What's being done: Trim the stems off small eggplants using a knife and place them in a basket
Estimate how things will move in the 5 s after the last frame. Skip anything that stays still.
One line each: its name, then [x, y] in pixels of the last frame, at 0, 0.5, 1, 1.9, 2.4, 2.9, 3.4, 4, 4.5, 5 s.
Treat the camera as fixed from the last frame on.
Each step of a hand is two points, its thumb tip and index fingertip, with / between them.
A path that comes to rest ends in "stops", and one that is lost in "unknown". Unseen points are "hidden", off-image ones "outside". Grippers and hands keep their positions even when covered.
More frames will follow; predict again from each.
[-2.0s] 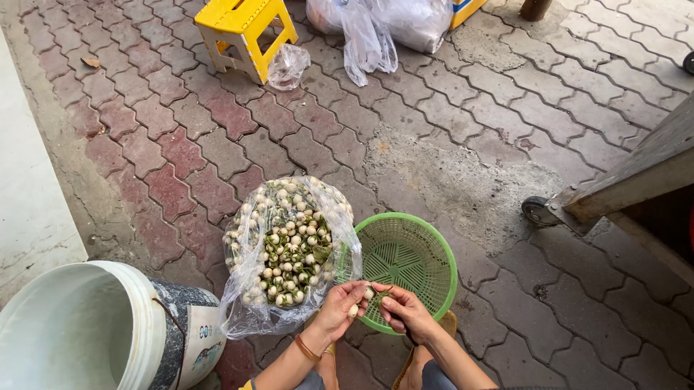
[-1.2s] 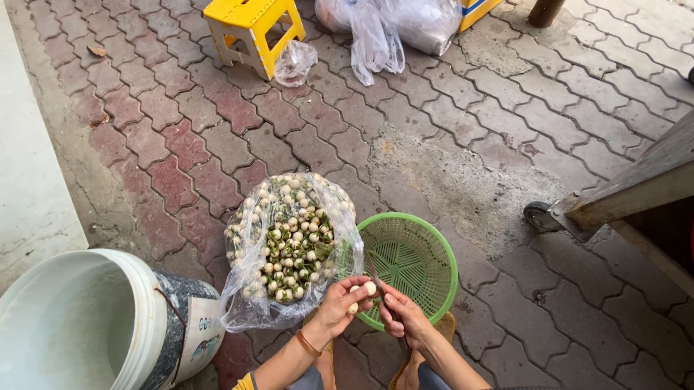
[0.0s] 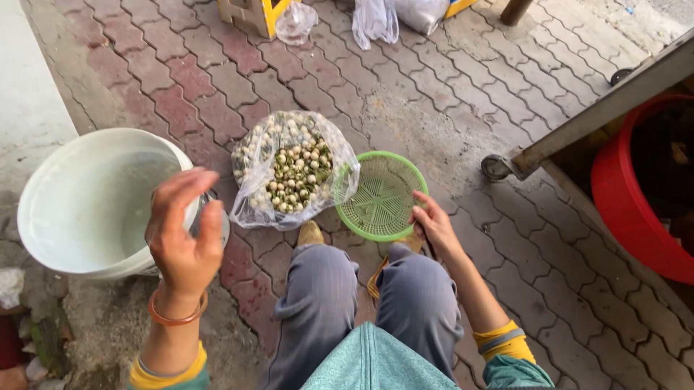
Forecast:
small knife with dark handle: [418, 224] [442, 210] [428, 187] [402, 195] [392, 220] [414, 219] [384, 215] [381, 229] [381, 225] [372, 209]
small white eggplant: hidden hidden hidden hidden hidden hidden hidden hidden [336, 186] [370, 204]
left hand: [216, 199]/[210, 178] outside [250, 368]/[206, 332] [272, 250]/[275, 247] unknown
right hand: [416, 209]/[415, 193] [437, 208]/[438, 178] [428, 198]/[429, 169] [408, 204]/[404, 186] [381, 208]/[377, 196] [412, 207]/[411, 192] [376, 198]/[373, 184] [377, 210]/[374, 200] [379, 207]/[375, 192] [373, 218]/[375, 193]

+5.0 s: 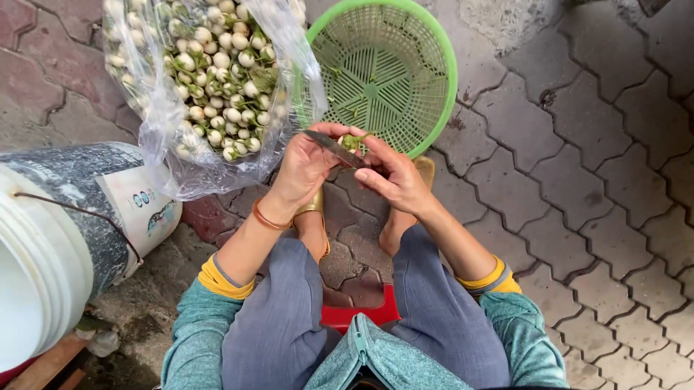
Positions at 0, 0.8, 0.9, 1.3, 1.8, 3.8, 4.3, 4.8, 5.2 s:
small knife with dark handle: [351, 157] [355, 159] [372, 151] [382, 178] [384, 147] [409, 128] [416, 168] [351, 174] [339, 183]
small white eggplant: [348, 143] [352, 159] [356, 160] [346, 138] [351, 144] hidden hidden hidden hidden
small white eggplant: hidden hidden hidden hidden hidden hidden hidden [288, 113] [312, 150]
left hand: [344, 156]/[344, 127] [352, 161]/[359, 142] [351, 163]/[360, 146] [351, 150]/[343, 126] [350, 154]/[351, 132] unknown
right hand: [356, 173]/[353, 125] [369, 170]/[363, 148] [383, 163]/[369, 148] [373, 164]/[373, 119] [386, 148]/[378, 122] [406, 128]/[407, 92] [397, 142]/[397, 110] [326, 153]/[309, 111] [326, 178]/[309, 136]

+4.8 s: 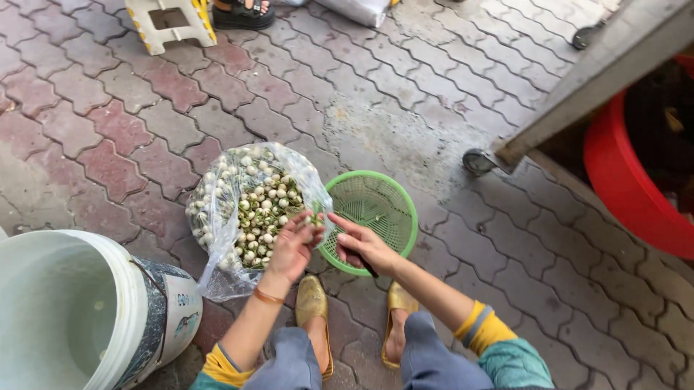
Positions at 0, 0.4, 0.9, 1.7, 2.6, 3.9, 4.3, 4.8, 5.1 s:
small knife with dark handle: [357, 253] [348, 264] [343, 255] [345, 258] [367, 244] [353, 261] [368, 248] [381, 254] [379, 258]
small white eggplant: [314, 219] [327, 247] [339, 254] [341, 255] [343, 249] [339, 258] [311, 246] hidden hidden
left hand: [311, 225]/[309, 212] [329, 251]/[323, 241] [342, 258]/[341, 248] [343, 262]/[346, 249] [342, 251]/[347, 239] [345, 266]/[338, 251] [314, 242]/[315, 241] [268, 248]/[262, 236] [260, 238]/[257, 240]
right hand: [341, 236]/[329, 215] [339, 259]/[327, 233] [346, 264]/[337, 244] [356, 269]/[343, 246] [369, 247]/[357, 241] [361, 269]/[343, 255] [370, 248]/[359, 235] [381, 249]/[374, 236] [378, 249]/[365, 243]

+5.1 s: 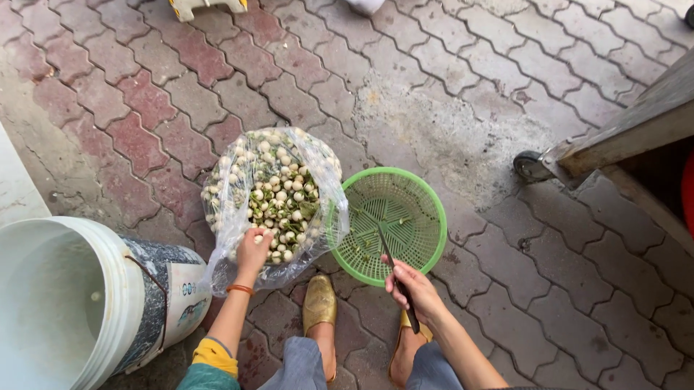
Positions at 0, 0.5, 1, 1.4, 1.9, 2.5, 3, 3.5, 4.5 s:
small knife with dark handle: [396, 276] [379, 292] [367, 276] [372, 275] [366, 282] [393, 267] [382, 277] [379, 264] [352, 274]
small white eggplant: [259, 238] [357, 259] [363, 269] [365, 266] [367, 275] [372, 269] [358, 248] [313, 251] hidden
left hand: [272, 234]/[270, 235] [356, 264]/[356, 256] [363, 273]/[363, 265] [363, 273]/[364, 263] [367, 283]/[366, 272] [370, 273]/[373, 257] [354, 252]/[358, 240] [328, 247]/[324, 248] [355, 280]/[356, 261]
right hand: [395, 267]/[382, 256] [372, 275]/[364, 252] [374, 288]/[370, 262] [372, 288]/[368, 261] [376, 293]/[371, 272] [396, 271]/[383, 260] [375, 275]/[375, 240] [381, 268]/[371, 250] [362, 291]/[357, 253]

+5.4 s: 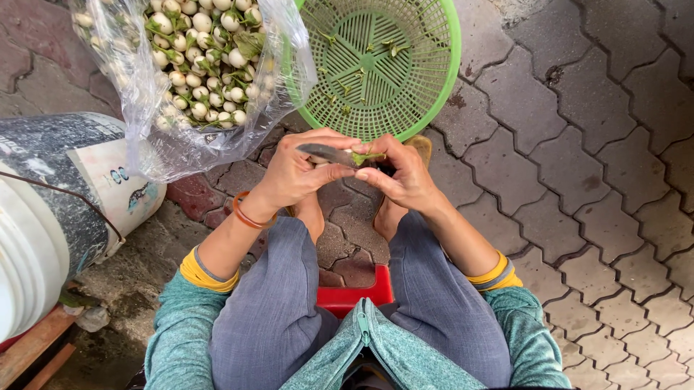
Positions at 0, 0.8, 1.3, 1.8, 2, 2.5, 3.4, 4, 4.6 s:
small knife with dark handle: [345, 158] [380, 163] [373, 132] [383, 141] [384, 151] [382, 158] [383, 162] [344, 134] [342, 139]
small white eggplant: [356, 156] [337, 130] [302, 131] hidden hidden hidden hidden hidden hidden
small white eggplant: hidden hidden hidden hidden hidden hidden hidden [343, 116] [350, 130]
left hand: [355, 171]/[359, 144] [336, 137]/[340, 121] [292, 138]/[305, 119] unknown
right hand: [359, 174]/[356, 149] [361, 147]/[344, 117] [372, 134]/[362, 99] [379, 126]/[375, 95] [377, 127]/[377, 91] [372, 133]/[364, 108] [373, 134]/[370, 101] [350, 149]/[351, 98] [357, 154]/[360, 124]

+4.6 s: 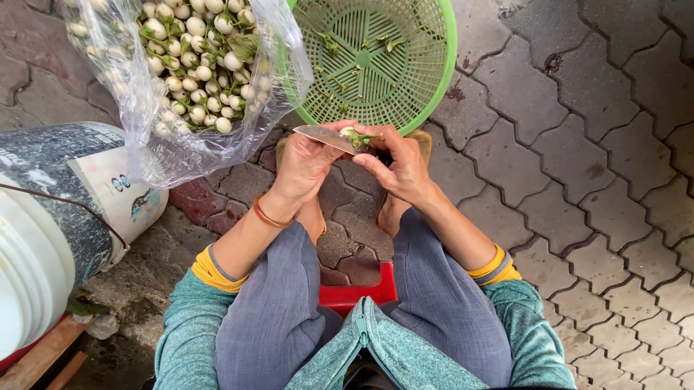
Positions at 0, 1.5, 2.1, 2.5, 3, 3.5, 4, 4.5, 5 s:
small knife with dark handle: [342, 144] [343, 141] [378, 127] [375, 164] [358, 173] [333, 154] [337, 160] [344, 150] [397, 145]
small white eggplant: [349, 135] [336, 133] hidden hidden hidden hidden hidden hidden [319, 140]
small white eggplant: hidden [230, 59] [237, 62] [198, 60] [322, 133] [326, 140] [323, 130] [348, 138] [326, 124]
left hand: [343, 144]/[347, 120] [322, 136]/[334, 117] [247, 67]/[230, 52] [220, 71]/[196, 46] [318, 134]/[321, 118] [321, 145]/[333, 125] [328, 121]/[340, 111] [342, 140]/[341, 135] [323, 120]/[332, 100]
right hand: [358, 159]/[359, 128] [352, 159]/[343, 122] [378, 131]/[373, 102] [364, 134]/[358, 107] [343, 160]/[329, 112] [340, 167]/[324, 131] [353, 173]/[338, 135] [354, 167]/[344, 135] [386, 115]/[392, 72]

